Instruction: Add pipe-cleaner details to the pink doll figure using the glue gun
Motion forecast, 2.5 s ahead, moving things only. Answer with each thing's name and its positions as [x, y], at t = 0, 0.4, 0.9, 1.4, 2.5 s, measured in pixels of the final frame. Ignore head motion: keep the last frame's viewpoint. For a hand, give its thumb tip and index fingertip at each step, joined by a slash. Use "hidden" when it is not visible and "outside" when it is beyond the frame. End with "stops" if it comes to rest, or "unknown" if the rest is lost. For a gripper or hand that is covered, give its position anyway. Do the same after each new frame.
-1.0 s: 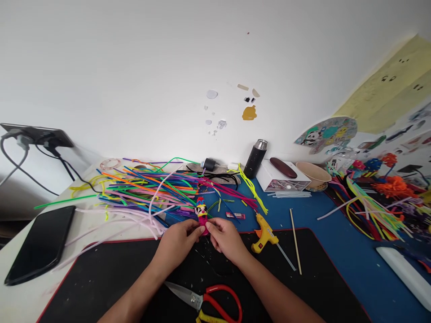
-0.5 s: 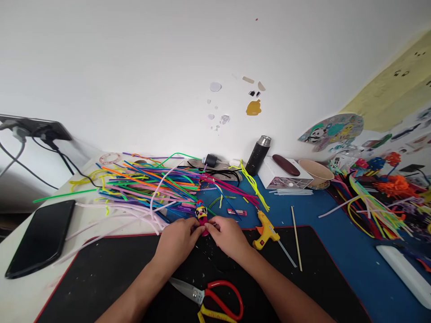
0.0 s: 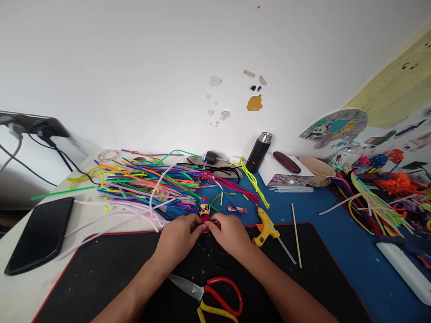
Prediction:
right hand: [207, 222]/[209, 224] [208, 222]/[208, 222] [225, 209]/[221, 210] [292, 185]/[290, 188] [297, 190]/[297, 193]

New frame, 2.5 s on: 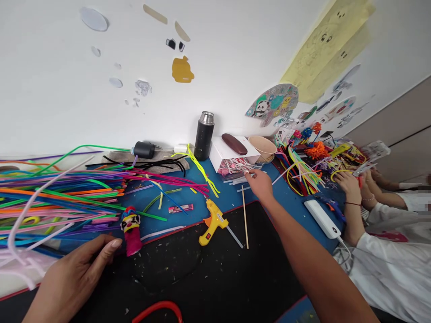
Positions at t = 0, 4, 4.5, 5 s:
right hand: [246, 172]/[247, 174] [236, 177]/[237, 175] [234, 164]/[235, 165] [205, 198]/[204, 199]

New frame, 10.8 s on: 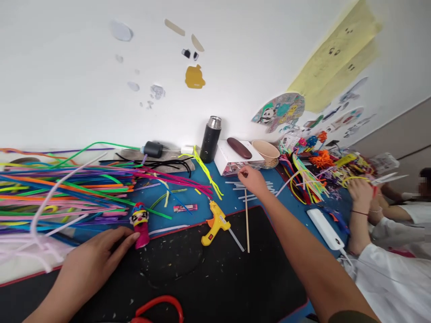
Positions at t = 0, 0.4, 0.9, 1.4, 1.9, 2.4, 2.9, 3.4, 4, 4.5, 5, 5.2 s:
tiny craft flower stamen: hidden hidden [133, 229] [127, 233] [130, 236] [129, 237] [130, 238] [139, 230] [148, 227] [143, 229] [145, 224] [146, 224]
left hand: [136, 234]/[134, 238] [137, 233]/[133, 243] [124, 234]/[129, 240] [124, 233]/[128, 242] [128, 237]/[132, 239] [127, 236]/[132, 243] [130, 235]/[134, 243] [118, 227]/[119, 244] [133, 239]/[134, 245] [136, 238]/[136, 241] [138, 236]/[137, 239] [142, 236]/[138, 240]
right hand: [241, 174]/[241, 175] [221, 179]/[221, 183] [136, 230]/[140, 228] [128, 236]/[131, 234] [132, 238]/[130, 238] [133, 239]/[133, 240] [134, 240]/[132, 239] [141, 230]/[142, 229] [149, 224]/[152, 224] [144, 229]/[148, 228] [146, 225]/[150, 225] [147, 224]/[151, 224]

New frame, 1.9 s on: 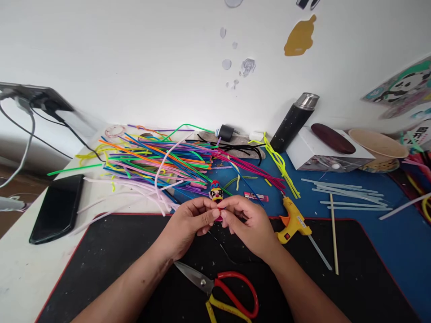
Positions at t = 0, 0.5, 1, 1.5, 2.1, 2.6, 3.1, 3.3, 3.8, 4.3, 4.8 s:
pink pipe-cleaner doll figure: [216, 197] [216, 197] [216, 197] [216, 197] [218, 201] [218, 201] [221, 201] [222, 202] [227, 204] stops
tiny craft flower stamen: [220, 209] [220, 210] [220, 211] [226, 207] [228, 205] [224, 206] [227, 202] [227, 202] [236, 196] stops
left hand: [223, 210]/[218, 212] [222, 209]/[220, 216] [223, 209]/[221, 216] [212, 198]/[209, 212] [215, 211]/[212, 216] [217, 212]/[215, 214] [222, 211]/[216, 212] [227, 212]/[218, 214] [232, 219]/[220, 213] stops
right hand: [222, 212]/[219, 211] [222, 213]/[222, 213] [223, 213]/[220, 212] [228, 206]/[228, 206] [230, 203]/[231, 203] [226, 206]/[226, 206] [229, 203]/[229, 204] [230, 202]/[230, 203] [238, 197]/[238, 198] stops

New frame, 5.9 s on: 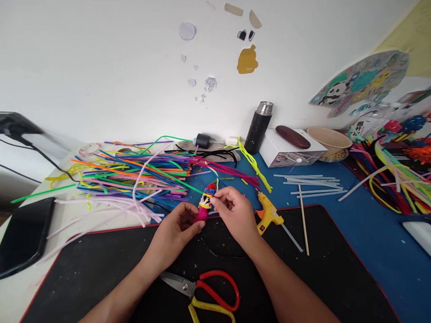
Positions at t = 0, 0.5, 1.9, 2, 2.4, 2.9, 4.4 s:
pink pipe-cleaner doll figure: [205, 207] [205, 206] [190, 193] [188, 193] [190, 193] [190, 194] [194, 199]
tiny craft flower stamen: [209, 198] [209, 199] [219, 192] hidden hidden hidden hidden
left hand: [205, 221]/[198, 216] [205, 221]/[199, 216] [192, 205]/[185, 204] [190, 204]/[184, 203] [192, 206]/[186, 205] [192, 206]/[187, 205] [198, 214]/[193, 209]
right hand: [212, 198]/[214, 200] [213, 198]/[215, 200] [221, 191]/[221, 193] [219, 193]/[219, 193] [219, 192]/[217, 190] [218, 195]/[215, 196] [201, 208]/[199, 208]

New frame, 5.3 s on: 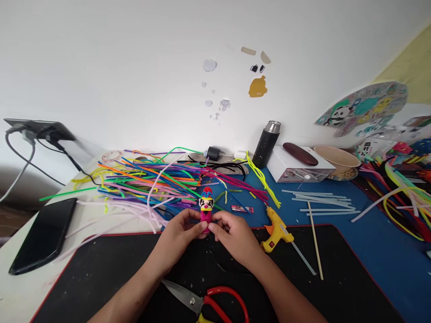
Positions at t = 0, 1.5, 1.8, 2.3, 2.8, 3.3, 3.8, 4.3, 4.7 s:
magenta pipe cleaner: hidden hidden hidden hidden [222, 177] [221, 178] [228, 169] [210, 173] [167, 198]
left hand: [210, 221]/[203, 221] [205, 233]/[203, 232] [204, 232]/[204, 229] [199, 213]/[196, 223] [200, 216]/[198, 226] [202, 219]/[200, 229] [201, 217]/[199, 228] [197, 212]/[202, 208] [192, 211]/[194, 215]
right hand: [210, 225]/[209, 225] [211, 229]/[209, 228] [212, 228]/[209, 228] [218, 217]/[215, 220] [245, 185]/[243, 185] [242, 186]/[241, 188] [250, 183]/[250, 185] [220, 206]/[224, 211] [198, 224]/[199, 228]

